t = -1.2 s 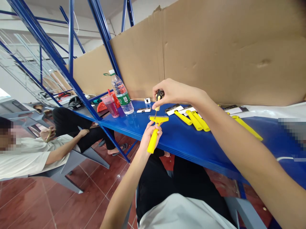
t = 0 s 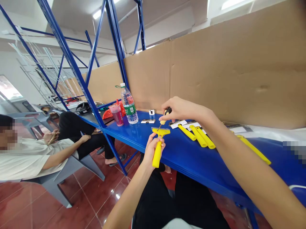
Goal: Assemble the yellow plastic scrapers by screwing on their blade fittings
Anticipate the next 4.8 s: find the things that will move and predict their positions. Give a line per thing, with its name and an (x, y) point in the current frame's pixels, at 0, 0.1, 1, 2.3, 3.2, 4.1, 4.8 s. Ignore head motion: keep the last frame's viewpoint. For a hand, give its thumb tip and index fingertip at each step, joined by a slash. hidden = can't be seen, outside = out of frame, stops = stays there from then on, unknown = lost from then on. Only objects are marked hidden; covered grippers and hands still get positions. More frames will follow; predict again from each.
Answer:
yellow plastic scraper: (159, 146) (159, 146) (141, 135) (137, 136) (175, 139) (178, 151) (174, 159)
yellow and black screwdriver: (164, 119) (164, 119) (167, 108) (188, 129) (204, 164) (207, 142) (196, 159)
black and white packaging card: (148, 122) (148, 122) (148, 122) (171, 130) (187, 156) (177, 145) (162, 148)
left hand: (161, 137)/(155, 133) (161, 137)/(154, 133) (144, 126)/(135, 124) (137, 130)/(137, 118) (176, 140)/(174, 130) (178, 145)/(177, 134) (142, 141)/(169, 132)
right hand: (160, 120)/(168, 119) (160, 120)/(169, 119) (165, 115)/(174, 114) (182, 135)/(188, 137) (202, 162)/(204, 169) (187, 144)/(195, 146) (181, 168)/(187, 169)

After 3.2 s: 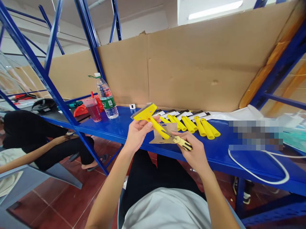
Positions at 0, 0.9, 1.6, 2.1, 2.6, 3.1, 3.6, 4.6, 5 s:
yellow plastic scraper: (153, 122) (157, 133) (154, 139) (152, 143) (163, 139) (168, 136) (161, 134) (149, 140) (147, 140)
yellow and black screwdriver: (178, 141) (179, 122) (171, 136) (168, 142) (181, 142) (186, 143) (179, 141) (166, 154) (165, 153)
black and white packaging card: (164, 134) (157, 124) (144, 120) (145, 121) (166, 124) (163, 118) (155, 115) (135, 119) (134, 122)
left hand: (153, 122)/(152, 115) (156, 127)/(156, 119) (120, 122)/(148, 116) (145, 130)/(143, 108) (158, 125)/(159, 124) (167, 139)/(170, 125) (156, 123)/(160, 119) (146, 121)/(141, 129) (147, 121)/(146, 125)
right hand: (177, 140)/(178, 145) (164, 126)/(171, 128) (159, 146)/(165, 148) (156, 151)/(162, 153) (161, 147)/(170, 149) (164, 145)/(173, 147) (163, 146)/(167, 148) (153, 155)/(155, 150) (153, 153)/(156, 151)

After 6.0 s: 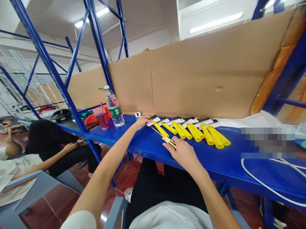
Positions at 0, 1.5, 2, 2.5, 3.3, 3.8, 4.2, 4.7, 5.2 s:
yellow and black screwdriver: (167, 140) hidden hidden (187, 137) stops
red drink cup with straw: (101, 118) hidden hidden hidden (170, 133) (128, 124) (111, 121) (97, 118) (99, 117)

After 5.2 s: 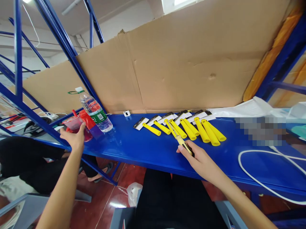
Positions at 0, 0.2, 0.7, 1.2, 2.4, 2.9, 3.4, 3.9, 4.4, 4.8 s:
yellow plastic scraper: (150, 128) (150, 128) (150, 128) (144, 133) (162, 146) (168, 149) (171, 168) (176, 163) (185, 147) (200, 132)
yellow and black screwdriver: (181, 141) (180, 142) (181, 142) (181, 141) (195, 127) (212, 122) (205, 128) (216, 125) (251, 126) (297, 126)
black and white packaging card: (141, 123) (141, 123) (141, 123) (141, 123) (173, 136) (181, 141) (180, 156) (185, 161) (178, 167) (168, 156)
left hand: (86, 125)/(70, 126) (109, 131)/(103, 129) (144, 132)/(143, 128) (149, 131)/(145, 127) (166, 152)/(154, 132) (173, 160)/(164, 138) (165, 152)/(165, 145) (168, 161)/(166, 162) (163, 170)/(159, 171) (155, 162)/(153, 166)
right hand: (179, 146)/(181, 152) (178, 147)/(180, 152) (178, 145)/(180, 151) (179, 146)/(180, 151) (176, 134)/(187, 139) (188, 132)/(200, 133) (182, 141)/(196, 141) (191, 138)/(204, 137) (211, 132)/(229, 133) (240, 126)/(257, 130)

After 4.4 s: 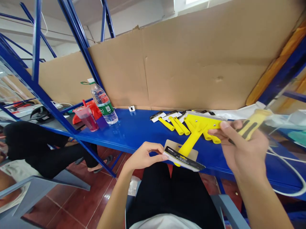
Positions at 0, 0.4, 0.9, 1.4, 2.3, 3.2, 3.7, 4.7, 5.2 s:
yellow plastic scraper: (193, 138) (208, 125) (203, 128) (174, 137) (142, 138) (143, 139) stops
yellow and black screwdriver: (256, 121) (295, 122) (277, 121) (216, 120) (166, 120) (166, 124) stops
black and white packaging card: (183, 157) (173, 147) (136, 121) (127, 119) stops
left hand: (169, 158)/(165, 159) (162, 151)/(159, 155) (130, 122)/(124, 121) (143, 129)/(145, 125) (148, 129)/(144, 125) (149, 130)/(146, 125) (149, 130)/(146, 126) (152, 133)/(150, 129) (152, 133)/(149, 129)
right hand: (219, 125)/(234, 128) (247, 120)/(259, 126) (233, 120)/(248, 126) (195, 126)/(203, 128) (162, 120)/(166, 121) (164, 122)/(168, 128) (161, 126)/(168, 120) (164, 119)/(169, 121) (165, 121)/(168, 120)

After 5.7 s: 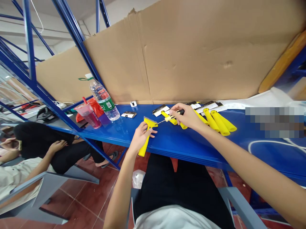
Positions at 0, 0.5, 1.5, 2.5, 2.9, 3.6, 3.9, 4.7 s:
yellow and black screwdriver: (170, 117) (170, 117) (169, 116) (169, 118) (169, 119) (175, 139) (177, 127) (170, 116)
right hand: (169, 111)/(172, 113) (169, 113)/(173, 110) (169, 115)/(171, 111) (169, 115)/(169, 110) (168, 114)/(172, 108) (163, 135)/(171, 132) (163, 120)/(170, 121) (166, 117)/(170, 116)

